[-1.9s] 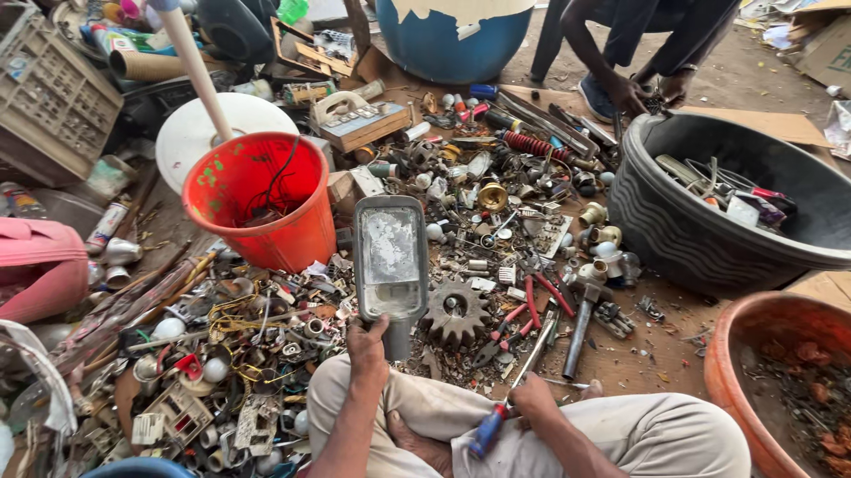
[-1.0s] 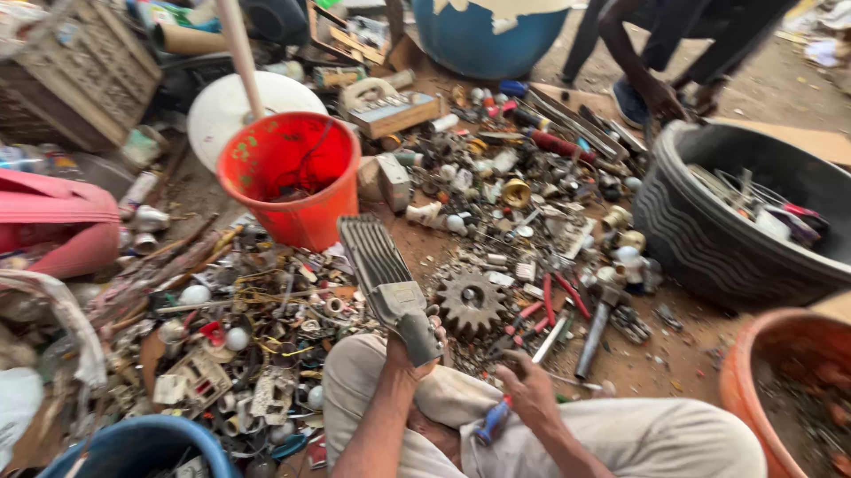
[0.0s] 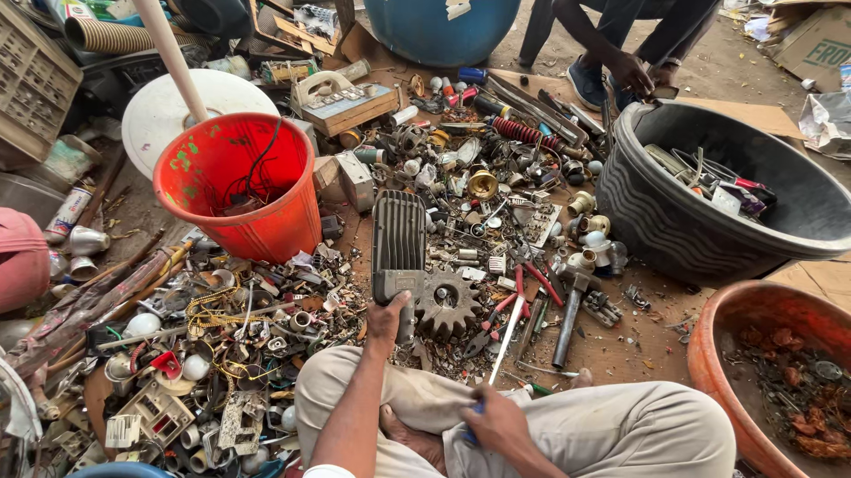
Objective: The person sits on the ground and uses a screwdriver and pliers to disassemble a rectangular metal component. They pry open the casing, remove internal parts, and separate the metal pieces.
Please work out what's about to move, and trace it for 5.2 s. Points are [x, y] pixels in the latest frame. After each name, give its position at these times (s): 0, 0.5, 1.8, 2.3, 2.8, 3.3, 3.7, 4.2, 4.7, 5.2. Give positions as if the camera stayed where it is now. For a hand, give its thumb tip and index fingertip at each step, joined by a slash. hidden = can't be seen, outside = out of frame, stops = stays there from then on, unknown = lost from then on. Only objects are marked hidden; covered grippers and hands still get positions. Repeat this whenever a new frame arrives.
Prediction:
gray finned metal lamp housing: [399, 259] [427, 262] [425, 261] [445, 272] [439, 269] [430, 261] [436, 261] stops
long screwdriver with blue and red handle: [496, 369] [485, 425] [483, 420] [486, 421] [512, 403] [499, 397] [495, 395] [498, 401] [499, 406] [494, 414]
left hand: [407, 293]/[408, 295] [424, 305]/[422, 308] [423, 302]/[422, 306] [435, 312]/[426, 316] [431, 306]/[418, 320] [424, 302]/[415, 319] [428, 303]/[415, 319] stops
right hand: [463, 410]/[478, 399] [537, 468]/[545, 429] [538, 476]/[550, 436] [540, 472]/[554, 432] [547, 448]/[563, 424] [508, 418]/[524, 411] [501, 418]/[519, 413] [497, 417]/[518, 403] [499, 424]/[506, 409] [496, 420]/[497, 411]

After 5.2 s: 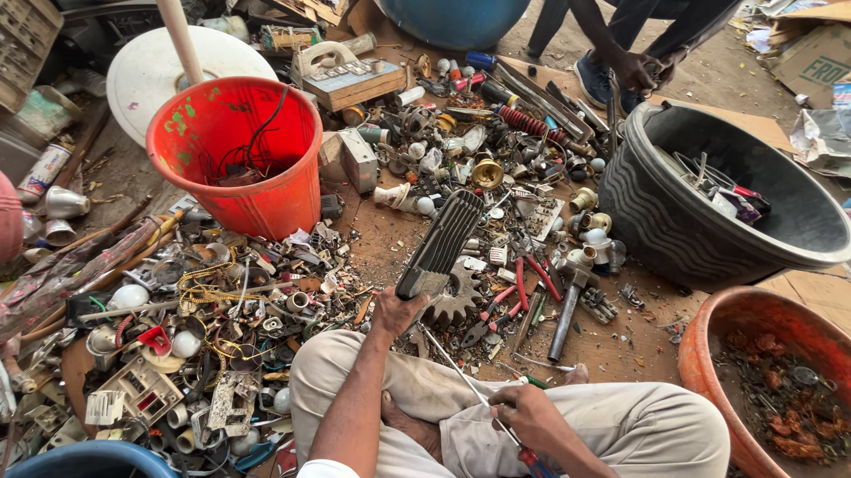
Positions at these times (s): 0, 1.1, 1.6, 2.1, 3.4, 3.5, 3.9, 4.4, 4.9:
gray finned metal lamp housing: [439, 252] [441, 256] [424, 259] stops
long screwdriver with blue and red handle: [488, 405] [469, 402] stops
right hand: [491, 412]/[490, 402] [475, 421]/[473, 394] [441, 323]/[438, 341] [435, 326]/[434, 319] [438, 326]/[434, 321] stops

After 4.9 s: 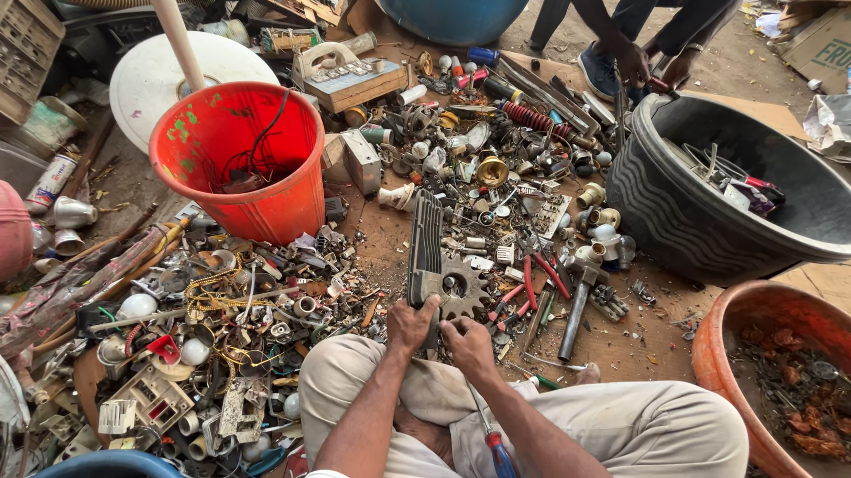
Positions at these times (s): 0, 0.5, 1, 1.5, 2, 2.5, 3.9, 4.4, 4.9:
right hand: [448, 330]/[444, 324] [445, 330]/[446, 322] [438, 336]/[439, 342] [438, 335]/[436, 331] stops

